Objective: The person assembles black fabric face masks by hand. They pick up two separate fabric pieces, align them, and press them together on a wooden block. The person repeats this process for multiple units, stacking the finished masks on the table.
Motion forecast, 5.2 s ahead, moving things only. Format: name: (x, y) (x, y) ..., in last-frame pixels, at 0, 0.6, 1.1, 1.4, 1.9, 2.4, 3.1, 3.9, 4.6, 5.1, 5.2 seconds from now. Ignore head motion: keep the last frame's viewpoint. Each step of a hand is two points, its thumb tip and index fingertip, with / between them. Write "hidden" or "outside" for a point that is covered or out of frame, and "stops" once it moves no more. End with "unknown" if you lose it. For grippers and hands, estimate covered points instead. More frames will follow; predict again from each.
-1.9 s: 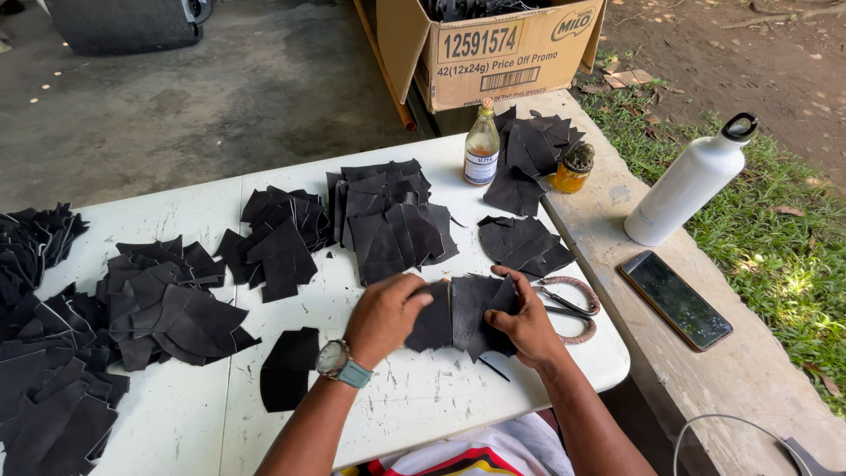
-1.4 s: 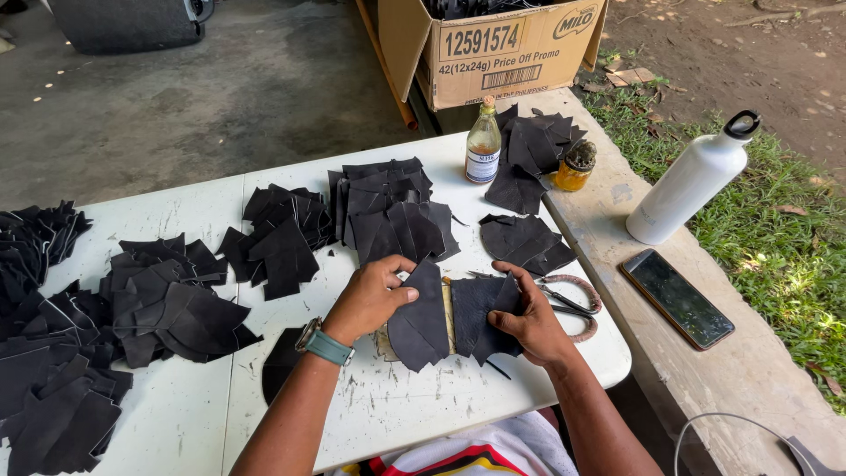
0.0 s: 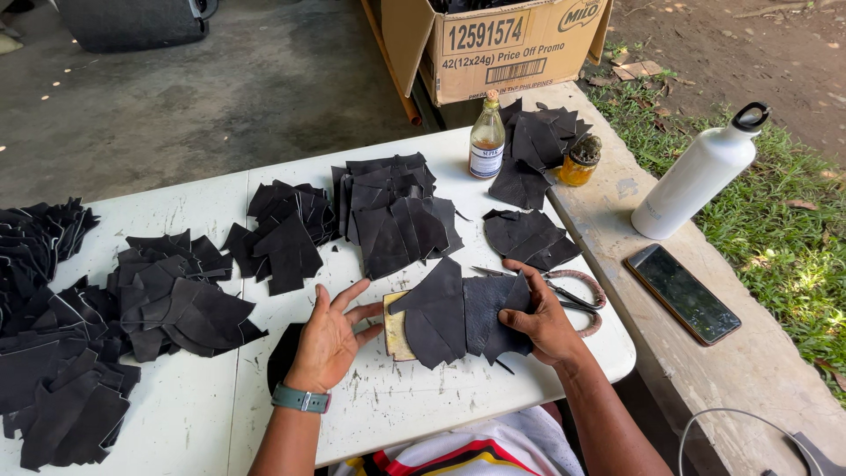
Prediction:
black fabric piece with pointed corner: (435, 315) (424, 326) (424, 329) (427, 324) (420, 300) (456, 295) (446, 273) (443, 273) (451, 278) (439, 275) (439, 276)
black fabric piece with seam: (496, 315) (477, 323) (466, 321) (475, 321) (481, 301) (509, 292) (519, 280) stops
flat yellowish wooden block: (443, 320) (433, 336) (439, 337) stops
left hand: (315, 285)/(369, 281) (402, 337)/(399, 311) (412, 337)/(388, 313) (410, 322)/(402, 312) (392, 302)/(406, 288) (448, 326)/(455, 289) (468, 313)/(463, 295) (470, 308)/(459, 293) (473, 315)/(461, 299) (464, 324)/(450, 291) (465, 324)/(450, 291)
right hand: (500, 319)/(504, 264) (486, 328)/(496, 280) (471, 330)/(489, 288) (468, 324)/(492, 271) (500, 305)/(493, 293) (526, 287)/(516, 282) (502, 315)/(497, 291) (492, 309)/(491, 299) (483, 317)/(486, 309) stops

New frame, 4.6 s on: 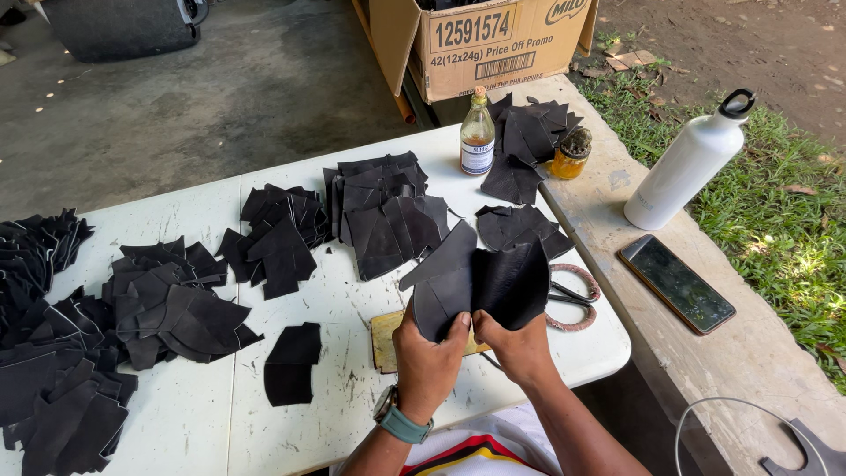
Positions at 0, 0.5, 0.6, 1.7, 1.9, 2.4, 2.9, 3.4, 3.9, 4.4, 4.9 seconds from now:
black fabric piece with pointed corner: (442, 280) (430, 278) (430, 279) (418, 286) (430, 292) (437, 297) (433, 300) (434, 312) (445, 322) stops
black fabric piece with seam: (510, 283) (505, 280) (505, 280) (494, 297) (495, 300) (492, 308) (492, 296) (490, 319) (489, 360) stops
left hand: (464, 317)/(452, 301) (456, 326)/(441, 294) (456, 326)/(441, 294) (439, 314)/(437, 296) (449, 323)/(449, 314) (459, 337)/(461, 312) (455, 327)/(451, 319) (441, 317)/(446, 284) (454, 318)/(453, 307) (459, 320)/(454, 308) (460, 323)/(452, 314)
right hand: (475, 318)/(478, 310) (481, 322)/(478, 310) (480, 322)/(478, 311) (492, 348)/(477, 300) (484, 334)/(483, 280) (478, 336)/(473, 303) (465, 325)/(475, 296) (474, 344)/(510, 268) (473, 329)/(481, 322) stops

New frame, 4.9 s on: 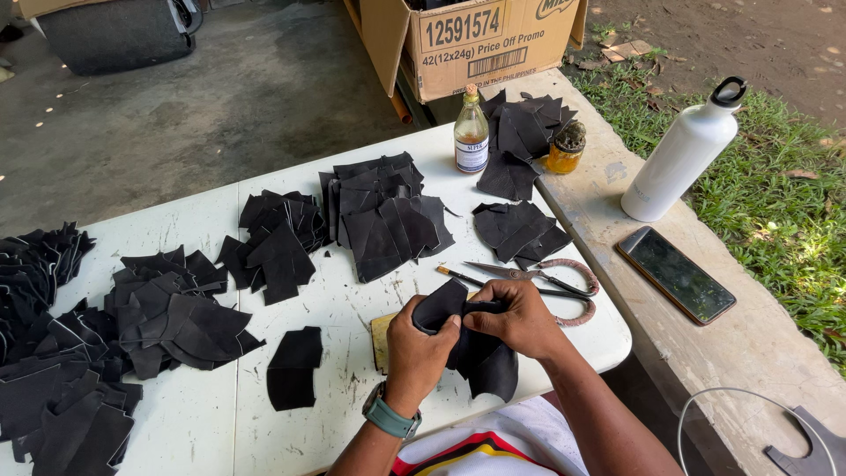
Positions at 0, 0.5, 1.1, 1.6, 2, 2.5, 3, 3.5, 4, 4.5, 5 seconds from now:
black fabric piece with pointed corner: (443, 313) (442, 325) (448, 326) (449, 328) (451, 327) (455, 329) (428, 335) (423, 335) (421, 329) stops
black fabric piece with seam: (490, 360) (496, 360) (498, 362) (497, 363) (497, 364) (482, 362) (472, 317) (470, 316) (466, 311) stops
left hand: (457, 320)/(449, 311) (457, 308)/(462, 299) (458, 313)/(458, 307) (460, 315)/(456, 311) (462, 318)/(460, 315) (455, 329)/(455, 306) (433, 346)/(417, 315) (433, 349)/(424, 321) (433, 343)/(421, 318) stops
right hand: (467, 323)/(475, 319) (473, 320)/(476, 314) (475, 317)/(476, 311) (475, 318)/(476, 312) (474, 319)/(474, 315) (467, 329)/(477, 325) (464, 377)/(454, 313) (449, 366)/(446, 321) (450, 363)/(449, 321) (443, 350)/(442, 310) (436, 343)/(441, 300)

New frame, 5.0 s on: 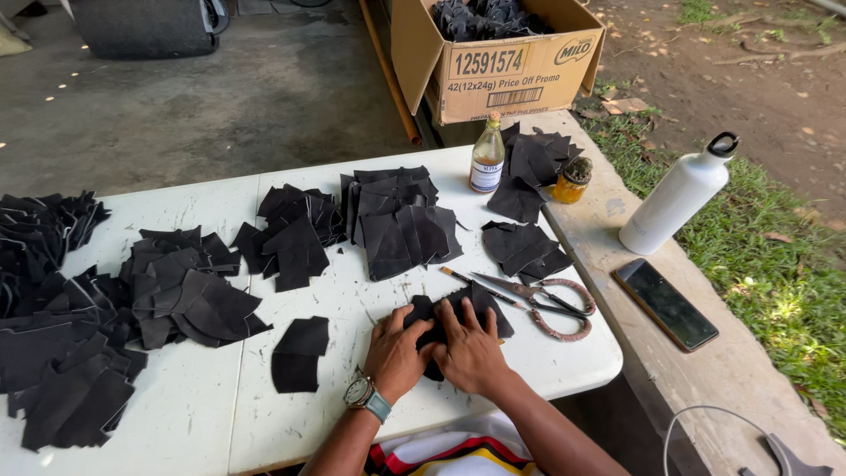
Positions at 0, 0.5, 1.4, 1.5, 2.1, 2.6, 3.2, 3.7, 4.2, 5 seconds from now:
black fabric piece with seam: (473, 312) (474, 314) (479, 317) (477, 317) (462, 311) (455, 309) (453, 304) (470, 315) stops
left hand: (434, 345)/(428, 326) (437, 344)/(430, 324) (442, 347)/(432, 322) (443, 347)/(434, 322) (443, 349)/(432, 322) (444, 349)/(433, 324) (444, 356)/(434, 327) (434, 353)/(391, 312) (431, 350)/(397, 319) (431, 351)/(397, 319)
right hand: (441, 345)/(449, 306) (445, 346)/(446, 304) (469, 383)/(463, 332) (455, 362)/(453, 318) (440, 316)/(445, 274) (439, 311)/(447, 269) (434, 310)/(452, 263) (472, 365)/(470, 313) (464, 361)/(459, 331) (463, 364)/(463, 348)

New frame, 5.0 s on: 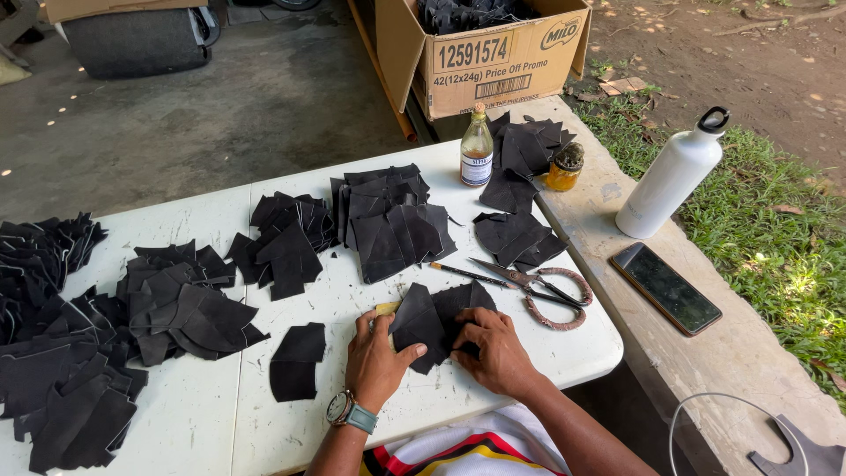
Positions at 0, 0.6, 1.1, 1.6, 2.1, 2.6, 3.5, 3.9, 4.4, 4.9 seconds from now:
black fabric piece with pointed corner: (419, 325) (418, 324) (418, 324) (418, 324) (418, 323) (423, 329) (403, 323) (406, 323) (367, 304) (406, 299)
black fabric piece with seam: (464, 308) (463, 308) (464, 307) (465, 307) (467, 307) (461, 313) (459, 317) (464, 313) (429, 295) (465, 295)
flat yellowish wooden block: (423, 328) (423, 328) (423, 328) (423, 328) (423, 328) (423, 328) (424, 309) (416, 298) (452, 279) (426, 287)
left hand: (424, 347)/(390, 318) (424, 347)/(390, 318) (424, 348)/(390, 317) (423, 348)/(390, 318) (425, 347)/(391, 316) (414, 344)/(398, 321) (392, 324)/(385, 308) (389, 314)/(384, 307) (351, 301)/(343, 291) (390, 296)/(382, 283)
right hand: (456, 358)/(455, 341) (455, 356)/(452, 340) (456, 360)/(455, 346) (456, 361)/(450, 337) (454, 360)/(450, 338) (475, 339)/(480, 334) (489, 289)/(458, 298) (497, 289)/(467, 294) (496, 299)/(481, 271) (504, 286)/(474, 278)

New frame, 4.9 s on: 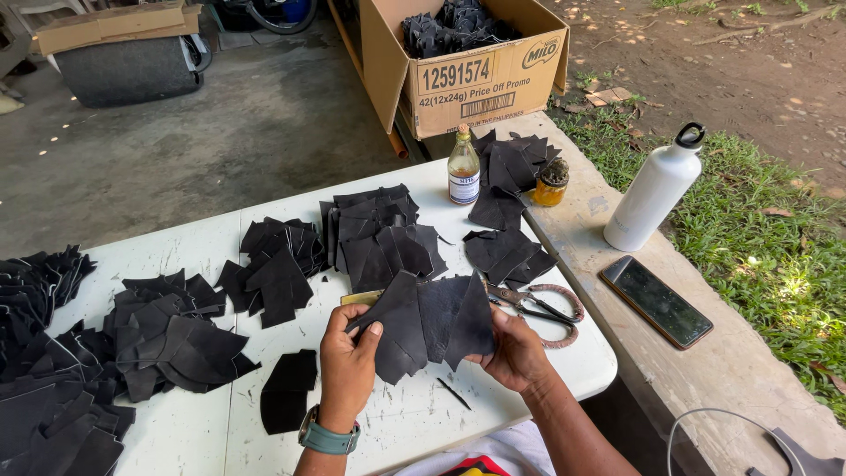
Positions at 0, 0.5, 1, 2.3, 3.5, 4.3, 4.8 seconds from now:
black fabric piece with pointed corner: (397, 327) (411, 313) (413, 316) (363, 262) stops
black fabric piece with seam: (457, 319) (473, 311) (475, 312) (410, 252) stops
flat yellowish wooden block: (416, 313) (428, 315) (430, 322) (442, 361) (449, 375) (389, 376) (389, 376)
small black fabric panels: (501, 254) (501, 254) (501, 254) (501, 254) (486, 269) (408, 306) (377, 355)
thin black strip: (453, 393) (453, 393) (453, 393) (453, 393) (456, 395) (423, 389) hidden
left hand: (380, 324)/(372, 311) (378, 326)/(377, 300) (382, 319)/(383, 319) (366, 268)/(322, 248) (458, 395)/(452, 391) (438, 425)/(425, 407) (355, 349)/(344, 332)
right hand: (495, 309)/(465, 302) (484, 312)/(477, 291) (491, 310)/(479, 299) (497, 334)/(512, 299) (496, 284)/(494, 276) (414, 316)/(416, 304) (403, 351)/(372, 347)

